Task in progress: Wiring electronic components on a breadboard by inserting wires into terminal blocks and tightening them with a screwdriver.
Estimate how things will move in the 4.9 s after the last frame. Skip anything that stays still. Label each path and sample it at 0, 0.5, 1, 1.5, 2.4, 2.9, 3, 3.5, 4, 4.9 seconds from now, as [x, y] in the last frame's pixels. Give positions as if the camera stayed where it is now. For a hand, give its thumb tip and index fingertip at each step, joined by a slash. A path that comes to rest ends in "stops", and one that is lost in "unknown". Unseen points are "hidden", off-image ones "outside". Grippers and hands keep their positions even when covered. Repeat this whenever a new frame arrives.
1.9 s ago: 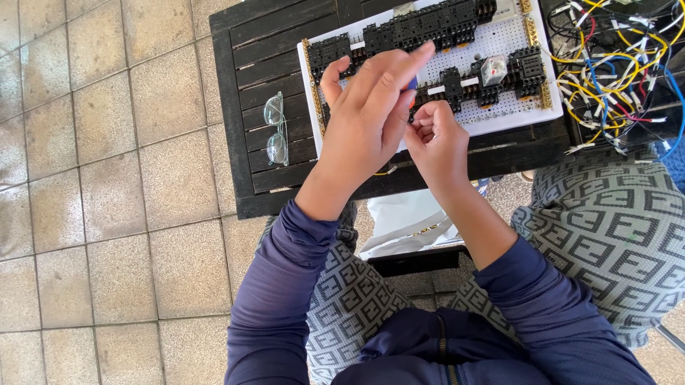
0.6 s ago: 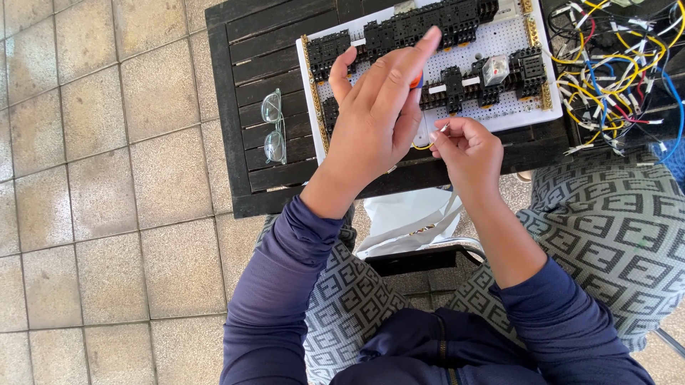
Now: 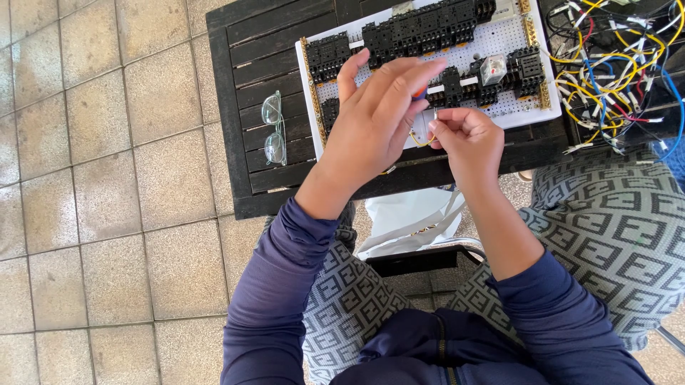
blue and orange screwdriver: [421, 94] [427, 74] [429, 74] [438, 76] [439, 82] [440, 85] [439, 83] [433, 73] [427, 62] [443, 71]
left hand: [415, 93]/[436, 67] [428, 80]/[439, 43] [425, 75]/[438, 37] [431, 77]/[451, 35] [438, 77]/[453, 34] [453, 73]/[457, 13] [433, 82]/[452, 13] [461, 76]/[468, 25] [447, 63]/[438, 31] [458, 67]/[464, 40]
right hand: [432, 122]/[436, 117] [433, 118]/[433, 114] [433, 119]/[432, 114] [431, 120]/[429, 114] [434, 123]/[433, 131] [435, 120]/[438, 132] [434, 121]/[428, 125] [436, 114]/[442, 120] [429, 111]/[438, 106] [430, 113]/[436, 109]

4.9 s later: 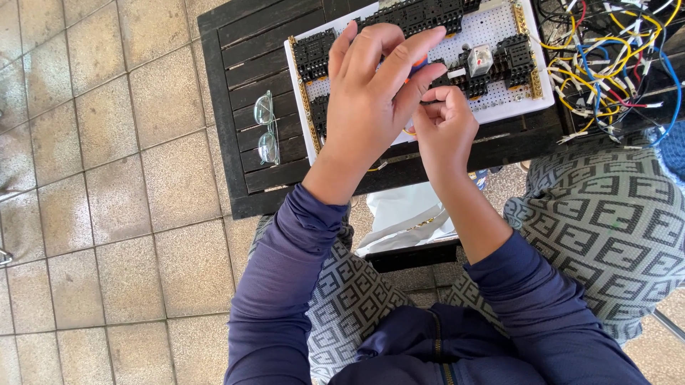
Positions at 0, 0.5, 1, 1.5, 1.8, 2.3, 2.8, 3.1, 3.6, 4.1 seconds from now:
blue and orange screwdriver: [418, 64] [412, 65] [417, 73] [415, 70] [413, 60] [415, 62] [418, 73] [350, 61] [332, 85] [364, 93]
short yellow wire: [410, 134] [408, 133] [410, 133] [410, 133] [408, 133] [410, 131] [423, 125] stops
left hand: [434, 59]/[437, 32] [423, 53]/[426, 22] [442, 69]/[439, 27] [429, 56]/[436, 19] [408, 49]/[427, 14] [422, 53]/[431, 29] [412, 59]/[435, 25] [317, 61]/[290, 18] [294, 89]/[263, 50] [349, 94]/[337, 65]
right hand: [417, 107]/[423, 102] [415, 105]/[423, 101] [420, 112]/[426, 106] [417, 106]/[424, 100] [414, 108]/[420, 102] [415, 133]/[424, 115] unknown

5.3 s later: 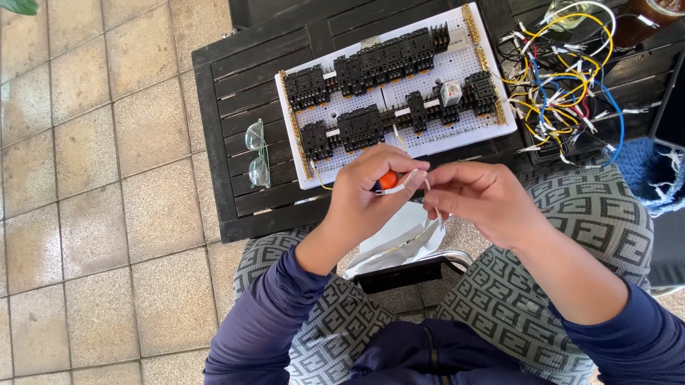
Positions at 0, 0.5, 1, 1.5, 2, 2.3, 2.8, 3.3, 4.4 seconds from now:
blue and orange screwdriver: [387, 181] [367, 177] [379, 201] [383, 217] [380, 212] [374, 193] [381, 195] [376, 189] [411, 206]
short white wire: [426, 185] [458, 181] [415, 185] [427, 197] [431, 179] [425, 181] [430, 185] [434, 187] [443, 178]
left hand: [423, 173]/[425, 172] [397, 167]/[402, 151] [402, 161]/[425, 174] [390, 168]/[421, 180] [412, 189]/[414, 152] [427, 192]/[423, 170] [412, 175]/[413, 170] [413, 169]/[419, 172] [432, 200]/[427, 206]
right hand: [428, 200]/[426, 189] [437, 185]/[437, 183] [426, 195]/[425, 186] [447, 194]/[448, 191] [459, 176]/[460, 179] [448, 180]/[449, 182] [437, 188]/[446, 192] [457, 182]/[467, 187] [426, 179]/[428, 176]

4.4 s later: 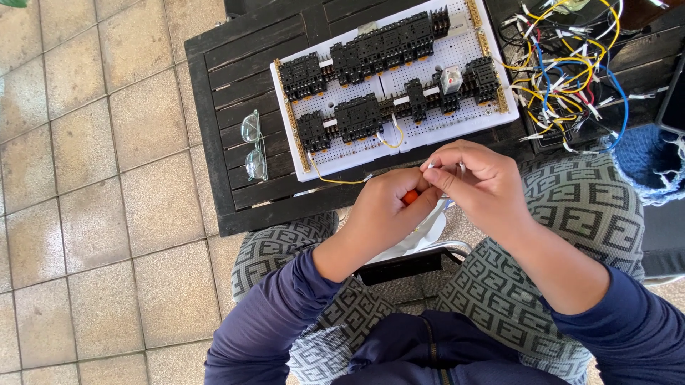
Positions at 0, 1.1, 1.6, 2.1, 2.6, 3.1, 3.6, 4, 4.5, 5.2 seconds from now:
blue and orange screwdriver: [411, 197] [376, 86] hidden hidden hidden hidden hidden hidden hidden hidden
short white wire: [444, 168] [415, 130] [408, 127] [405, 132] [414, 130] stops
left hand: [433, 190]/[428, 197] [384, 83]/[391, 69] [387, 78]/[405, 33] [421, 72]/[378, 66] [411, 72]/[393, 37] [413, 71]/[397, 63] [413, 81]/[403, 39] [418, 76]/[397, 47] [396, 75]/[400, 45] [400, 70]/[394, 49]
right hand: [426, 169]/[428, 166] [400, 130]/[401, 132] [394, 130]/[396, 132] [392, 129]/[392, 133] [397, 131]/[405, 136] [403, 128]/[424, 141] [404, 131]/[424, 142] [400, 129]/[407, 140] [397, 129]/[401, 141] [397, 130]/[395, 137]

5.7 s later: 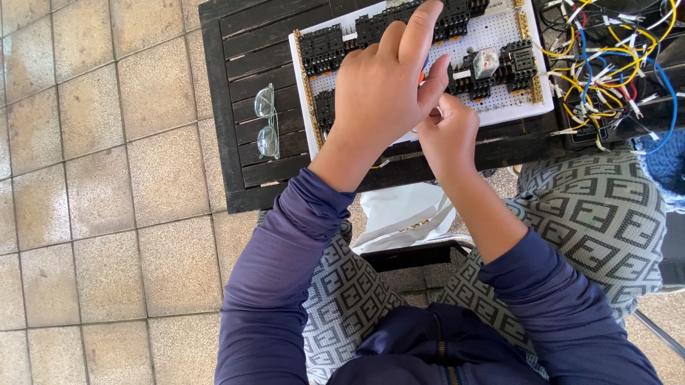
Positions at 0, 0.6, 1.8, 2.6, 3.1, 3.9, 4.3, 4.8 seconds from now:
blue and orange screwdriver: [422, 77] hidden [415, 56] [427, 43] [423, 54] [429, 53] [421, 52] [418, 55]
short white wire: [439, 113] [440, 112] [412, 127] [413, 128] [413, 128] [414, 127] [412, 127] [431, 140]
left hand: [441, 55]/[431, 8] [450, 52]/[437, 40] [427, 53]/[438, 15] [447, 52]/[455, 17] [435, 46]/[443, 9] [422, 57]/[448, 13] [409, 43]/[436, 4] [427, 63]/[429, 9]
right hand: [424, 114]/[439, 128] [425, 112]/[436, 124] [418, 103]/[424, 101] [420, 105]/[425, 103] [418, 103]/[424, 102] [419, 104]/[424, 102] [416, 101]/[425, 101] [443, 131]/[444, 112]

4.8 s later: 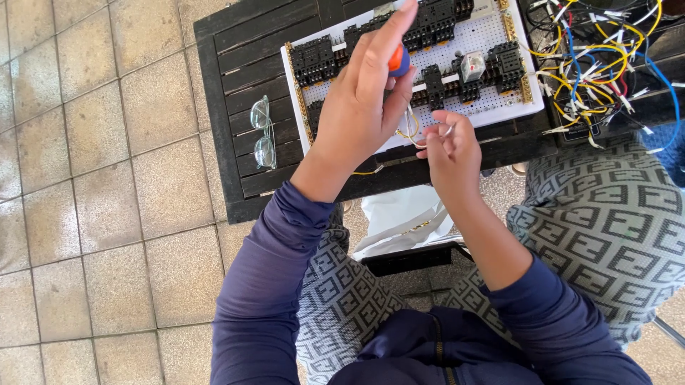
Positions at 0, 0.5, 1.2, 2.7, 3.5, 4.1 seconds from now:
blue and orange screwdriver: [399, 64] [401, 68] [415, 70] hidden [415, 67] [415, 69]
left hand: [410, 71]/[405, 20] [411, 75]/[388, 37] [416, 77]/[427, 27] [444, 77]/[456, 32] [433, 61]/[425, 27] [420, 74]/[430, 19]
right hand: [433, 135]/[434, 116] [434, 113]/[440, 105] [424, 113]/[434, 110] [428, 113]/[426, 117] [423, 118]/[419, 119] [426, 117]/[424, 113]

